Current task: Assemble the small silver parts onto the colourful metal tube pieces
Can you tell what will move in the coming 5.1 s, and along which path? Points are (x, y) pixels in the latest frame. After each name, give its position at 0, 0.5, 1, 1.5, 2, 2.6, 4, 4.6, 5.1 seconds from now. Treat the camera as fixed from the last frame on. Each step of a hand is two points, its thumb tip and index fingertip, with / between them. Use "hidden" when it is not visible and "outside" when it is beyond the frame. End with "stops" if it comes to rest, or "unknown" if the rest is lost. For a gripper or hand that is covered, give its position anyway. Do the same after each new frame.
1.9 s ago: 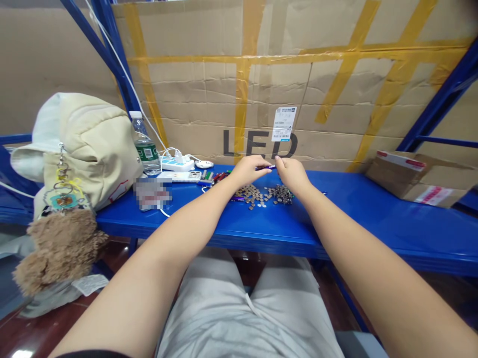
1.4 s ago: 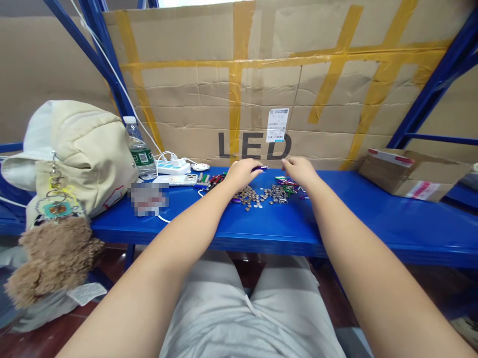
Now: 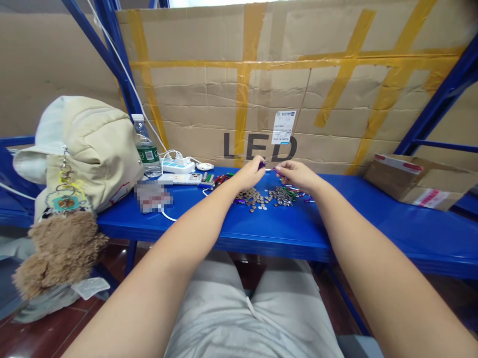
purple metal end cap: (277, 169) (274, 165) (269, 169) (268, 173) (266, 172) (268, 172) hidden hidden hidden
left hand: (266, 170)/(266, 166) (269, 168)/(265, 171) (270, 174)/(264, 180) (265, 171)/(258, 177) (266, 172)/(258, 177) (262, 177)/(265, 179) (256, 172)/(252, 179) (236, 182)/(234, 180) (234, 184)/(235, 180)
right hand: (274, 169)/(277, 173) (270, 163)/(272, 169) (266, 172)/(270, 174) (264, 179)/(267, 175) (266, 175)/(266, 180) (266, 172)/(267, 178) (270, 173)/(275, 178) (271, 177)/(272, 180) (264, 191)/(261, 191)

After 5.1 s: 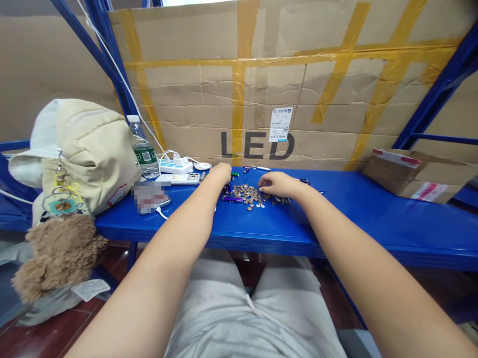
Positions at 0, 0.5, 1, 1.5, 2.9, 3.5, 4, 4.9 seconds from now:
blue metal tube: hidden (236, 174) (243, 169) (249, 171) stops
left hand: (232, 182)/(233, 179) (231, 178)/(237, 176) (242, 172)/(245, 169) (249, 178)/(254, 174) (249, 177)/(253, 174) (248, 178)/(253, 174) (250, 178)/(255, 175) (250, 174)/(256, 172)
right hand: (262, 189)/(259, 189) (262, 193)/(256, 194) (260, 193)/(255, 194) (260, 191)/(255, 190) (261, 181)/(261, 176) (259, 189)/(255, 185) (260, 173)/(261, 171) (264, 174)/(255, 170)

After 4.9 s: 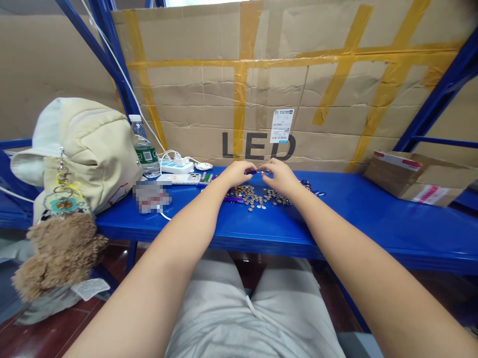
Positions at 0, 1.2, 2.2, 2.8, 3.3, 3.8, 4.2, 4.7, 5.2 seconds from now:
right hand: (265, 175)/(256, 171) (267, 177)/(263, 170) (263, 172)/(261, 168) (257, 183)/(255, 184) (260, 183)/(262, 188) (260, 185)/(261, 188) (260, 174)/(260, 174) (259, 173)/(257, 169) (254, 188)/(253, 191)

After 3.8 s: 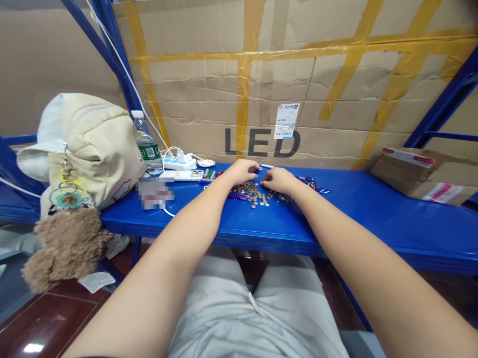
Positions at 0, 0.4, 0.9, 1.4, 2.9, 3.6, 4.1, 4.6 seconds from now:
right hand: (263, 182)/(265, 185) (264, 171)/(263, 171) (262, 170)/(261, 165) (257, 185)/(256, 188) (267, 174)/(258, 169) (281, 186)/(280, 186) (281, 180)/(280, 179) (276, 182)/(275, 185)

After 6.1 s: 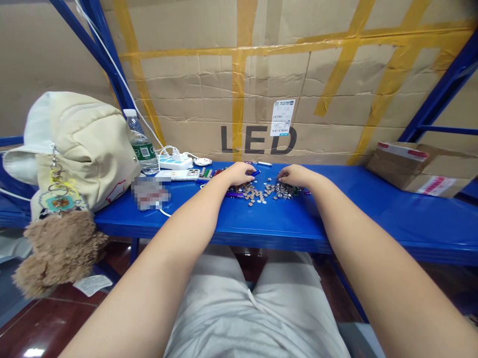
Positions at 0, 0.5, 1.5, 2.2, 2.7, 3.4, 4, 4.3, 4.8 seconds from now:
right hand: (281, 180)/(276, 181) (276, 179)/(276, 182) (280, 180)/(274, 179) (277, 175)/(273, 175) (281, 177)/(276, 177) (269, 181)/(265, 180) (275, 178)/(272, 179) stops

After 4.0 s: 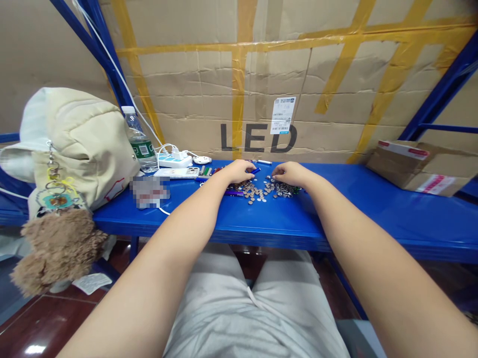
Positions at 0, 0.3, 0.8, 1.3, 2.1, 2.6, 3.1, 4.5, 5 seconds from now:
blue metal tube: (253, 170) (251, 169) (250, 170) (250, 170) (250, 171) (252, 170) (259, 171) (268, 161) (255, 160)
small silver part: hidden hidden hidden hidden (281, 178) (269, 169) (266, 167) hidden hidden
left hand: (254, 176)/(257, 170) (253, 175)/(256, 170) (248, 175)/(254, 173) (247, 174)/(256, 175) (247, 174)/(256, 175) (250, 175)/(258, 172) (259, 175)/(265, 174) (265, 162)/(266, 163) (257, 162)/(259, 158)
right hand: (275, 177)/(272, 178) (275, 174)/(272, 175) (274, 175)/(271, 175) (278, 176)/(275, 177) (278, 181)/(283, 183) (268, 170)/(272, 170) (269, 171)/(262, 166) (271, 157)/(273, 163) (301, 172)/(301, 173)

